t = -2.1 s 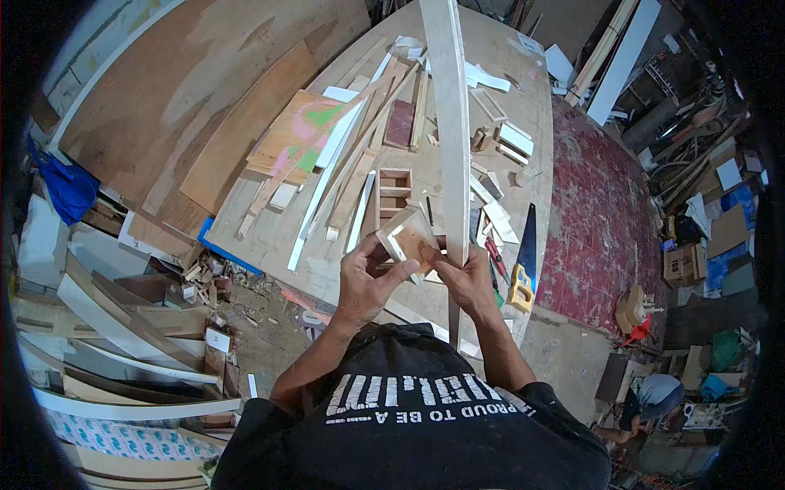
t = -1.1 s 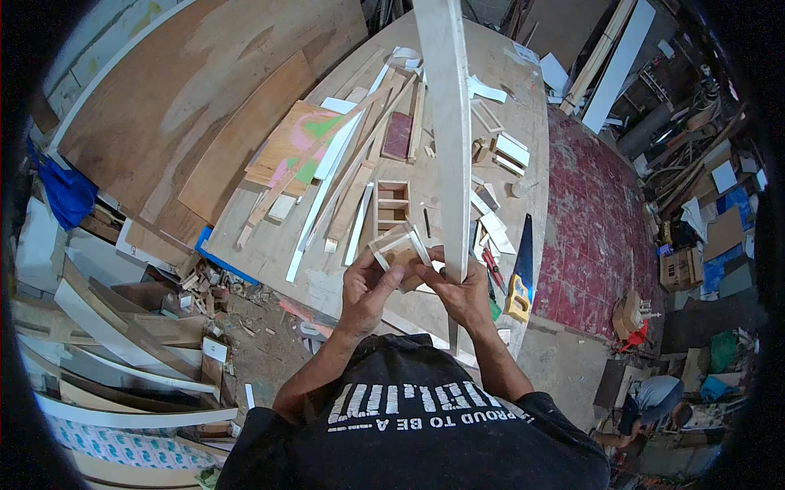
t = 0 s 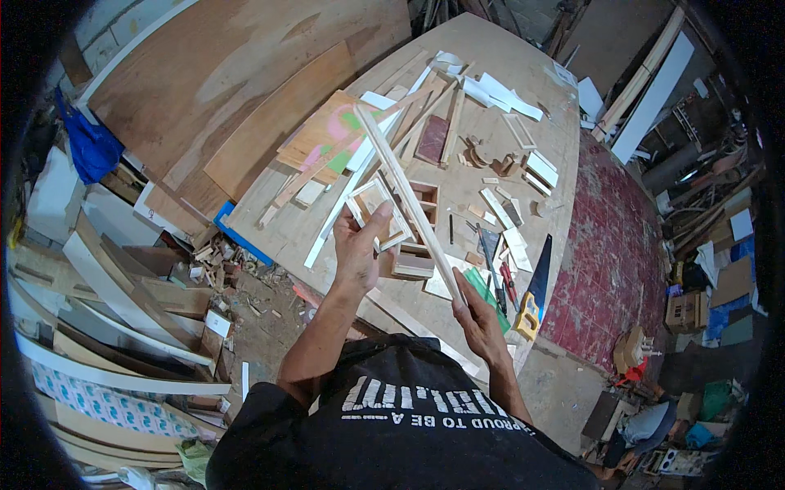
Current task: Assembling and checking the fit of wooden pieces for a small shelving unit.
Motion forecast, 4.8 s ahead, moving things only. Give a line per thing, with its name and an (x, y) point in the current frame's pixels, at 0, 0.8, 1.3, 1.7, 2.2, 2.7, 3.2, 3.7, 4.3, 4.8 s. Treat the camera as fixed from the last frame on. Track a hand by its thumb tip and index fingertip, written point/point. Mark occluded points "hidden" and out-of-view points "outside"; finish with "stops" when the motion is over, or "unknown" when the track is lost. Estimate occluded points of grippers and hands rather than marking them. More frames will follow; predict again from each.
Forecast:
small wooden drawer: (379, 213) (357, 205) (358, 205) (364, 206) (366, 207) (367, 218) (381, 224) (375, 235) (352, 247) (360, 247)
long plywood strip: (420, 223) (415, 250) (414, 249) (418, 257) (420, 264) (424, 280) (433, 281) (431, 292) (419, 300) (427, 309)
left hand: (387, 207)/(383, 200) (376, 196)/(362, 184) (377, 198)/(363, 184) (385, 198)/(368, 188) (382, 198)/(368, 196) (384, 210)/(368, 210) (354, 213)/(380, 208) (348, 226)/(367, 201) (327, 241)/(345, 211) (336, 236)/(351, 213)
right hand: (454, 301)/(458, 270) (457, 327)/(455, 303) (456, 327)/(455, 300) (456, 329)/(452, 307) (457, 330)/(451, 310) (453, 333)/(450, 314) (459, 335)/(453, 320) (464, 348)/(453, 336) (462, 351)/(449, 343) (460, 354)/(450, 350)

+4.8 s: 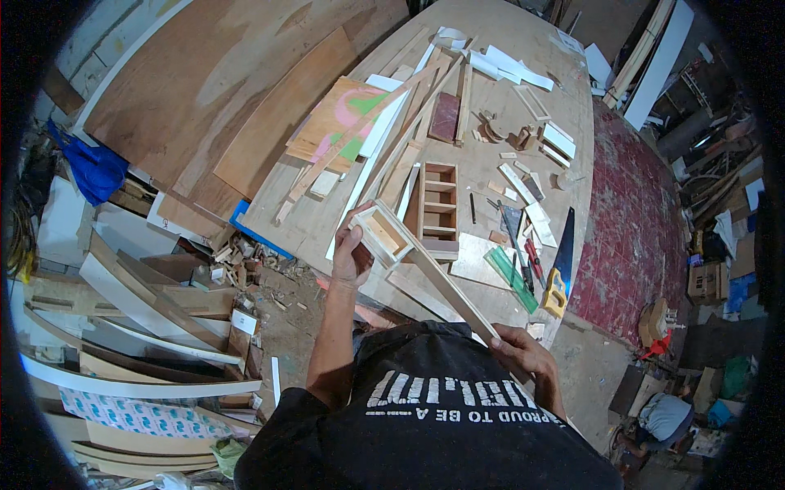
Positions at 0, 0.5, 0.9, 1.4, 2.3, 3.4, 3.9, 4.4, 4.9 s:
small wooden drawer: (381, 236) (391, 255) (378, 268) (344, 293) (321, 305) (436, 250) stops
long plywood strip: (456, 299) (463, 316) (473, 300) (491, 259) (421, 171) (396, 129) stops
left hand: (355, 228)/(368, 202) (371, 248)/(376, 238) (370, 264)/(374, 254) (337, 289)/(347, 279) (327, 310)/(318, 298) (361, 304)/(361, 301) (356, 301)/(355, 294) (399, 275)/(394, 258) (432, 270)/(434, 240)
right hand: (491, 340)/(480, 336) (480, 334)/(477, 319) (480, 315)/(479, 292) (496, 285)/(495, 287) (412, 167)/(412, 164) (455, 242)/(451, 229) (448, 240)/(446, 220) (451, 262)/(453, 238) (462, 286)/(468, 269)

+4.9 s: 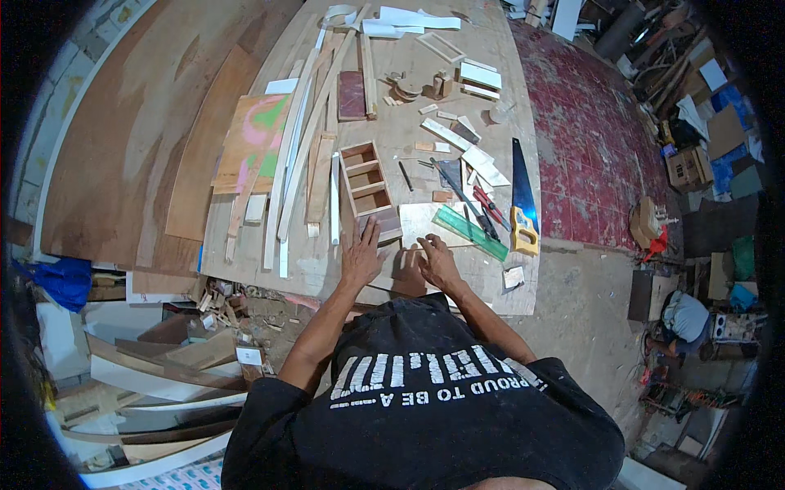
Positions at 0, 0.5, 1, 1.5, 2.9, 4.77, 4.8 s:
small wooden drawer: (384, 232) (378, 233) (378, 236) (377, 236) hidden (393, 268) (392, 266)
small wooden shelving unit: (368, 191) (367, 192) (367, 188) (370, 187) (391, 184) (365, 179) (366, 178)
left hand: (385, 252)/(376, 223) (358, 195)/(345, 198) (354, 204)/(347, 206) (354, 209)/(348, 212) (376, 237)/(352, 184) (369, 258)/(338, 188) (370, 258)/(340, 187)
right hand: (421, 258)/(421, 239) (400, 237)/(403, 224) (443, 260)/(444, 251) (403, 214)/(409, 187) (382, 280)/(375, 210) (417, 242)/(429, 174) (412, 244)/(421, 178)

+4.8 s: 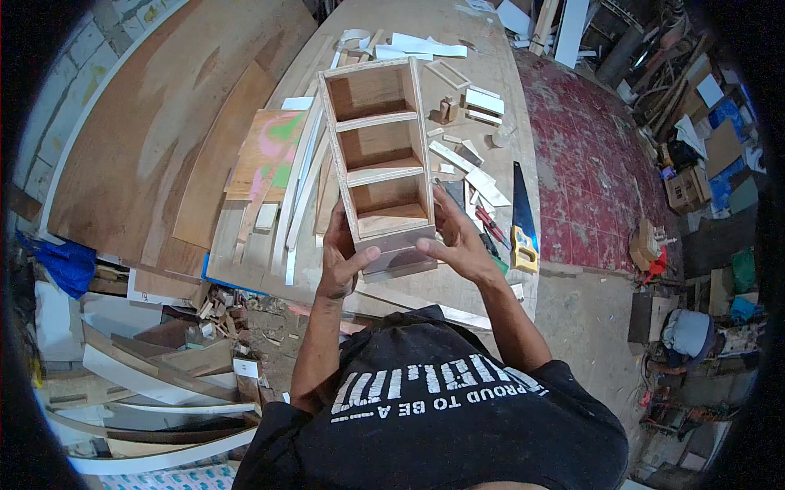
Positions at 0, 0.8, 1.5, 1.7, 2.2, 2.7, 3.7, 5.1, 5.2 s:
small wooden drawer: (399, 261) (399, 253) (400, 262) (403, 263) (406, 262) (411, 265) (416, 259) stops
small wooden shelving unit: (381, 171) (396, 166) (379, 174) (383, 175) (382, 178) (386, 181) (404, 177) (408, 185) (408, 183)
left hand: (379, 252)/(354, 189) (371, 218)/(369, 183) (374, 223)/(376, 205) (377, 229)/(378, 205) (377, 223)/(375, 198) (381, 235)/(377, 202) (391, 227)/(390, 214) (402, 230)/(387, 204) (402, 229)/(384, 205)

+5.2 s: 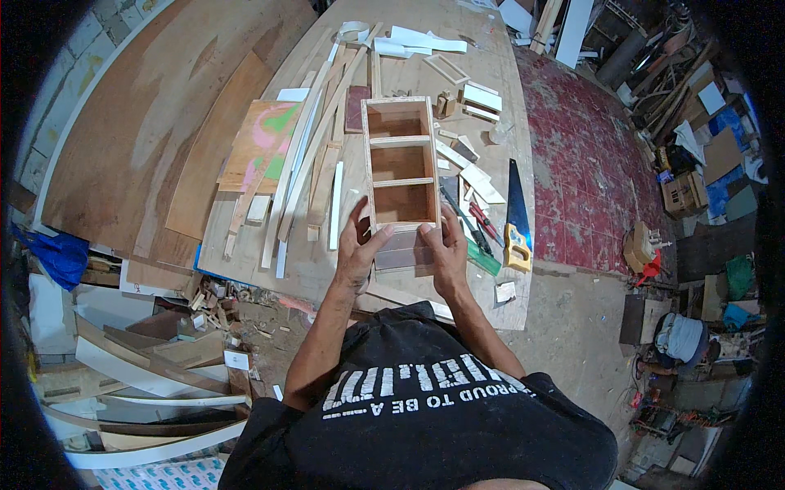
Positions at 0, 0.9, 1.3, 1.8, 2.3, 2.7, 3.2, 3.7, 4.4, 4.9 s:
small wooden drawer: (404, 257) (395, 266) (396, 254) (387, 254) (382, 253) (383, 250) (383, 246) (385, 244) (386, 244) (379, 245)
small wooden shelving unit: (401, 180) (416, 192) (428, 190) (421, 192) (417, 191) (417, 188) (418, 185) (425, 185) stops
left hand: (393, 227)/(376, 202) (378, 242)/(368, 211) (386, 250)/(361, 223) (411, 262)/(360, 215) (403, 262)/(355, 216) (404, 260)/(355, 214) (406, 256)/(355, 211) (404, 262)/(352, 216) (405, 262)/(355, 213) (399, 267)/(345, 219)
right hand: (424, 226)/(433, 204) (441, 217)/(449, 190) (439, 208)/(450, 191) (418, 218)/(445, 199) (416, 216)/(444, 199) (417, 215)/(443, 197) (417, 210)/(444, 193) (429, 204)/(449, 195) unknown

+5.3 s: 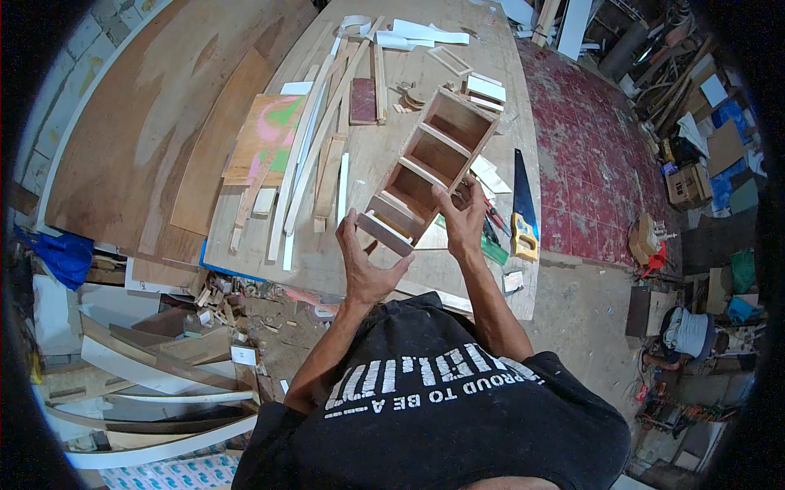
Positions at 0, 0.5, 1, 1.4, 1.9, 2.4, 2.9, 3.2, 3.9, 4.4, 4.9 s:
small wooden drawer: (385, 233) (385, 232) (392, 229) (391, 232) (387, 230) (395, 230) (402, 250) (424, 274) (356, 275) (367, 273) (380, 280)
small wooden shelving unit: (432, 165) (429, 165) (435, 161) (432, 164) (436, 161) (431, 161) (433, 181) (434, 206) (344, 228) (359, 228) (379, 232)
short flat wooden slat: (429, 294) (429, 294) (429, 294) (429, 294) (429, 294) (429, 294) (429, 294) (429, 294) (431, 294) (458, 293) (441, 271)
left hand: (406, 258)/(354, 211) (413, 254)/(355, 206) (412, 246)/(356, 201) (422, 246)/(364, 198) (410, 253)/(354, 205) (426, 247)/(363, 199) (411, 246)/(367, 206) (407, 272)/(407, 242) (341, 269)/(342, 260) (352, 264)/(351, 257) (366, 260)/(370, 255)
right hand: (435, 188)/(455, 174) (432, 191)/(458, 170) (436, 190)/(466, 169) (432, 195)/(464, 172) (436, 191)/(465, 169) (429, 196)/(462, 171) (441, 204)/(462, 182) (454, 215)/(454, 202) (439, 308)/(444, 296) (474, 309)/(477, 297) (491, 300)/(490, 283)

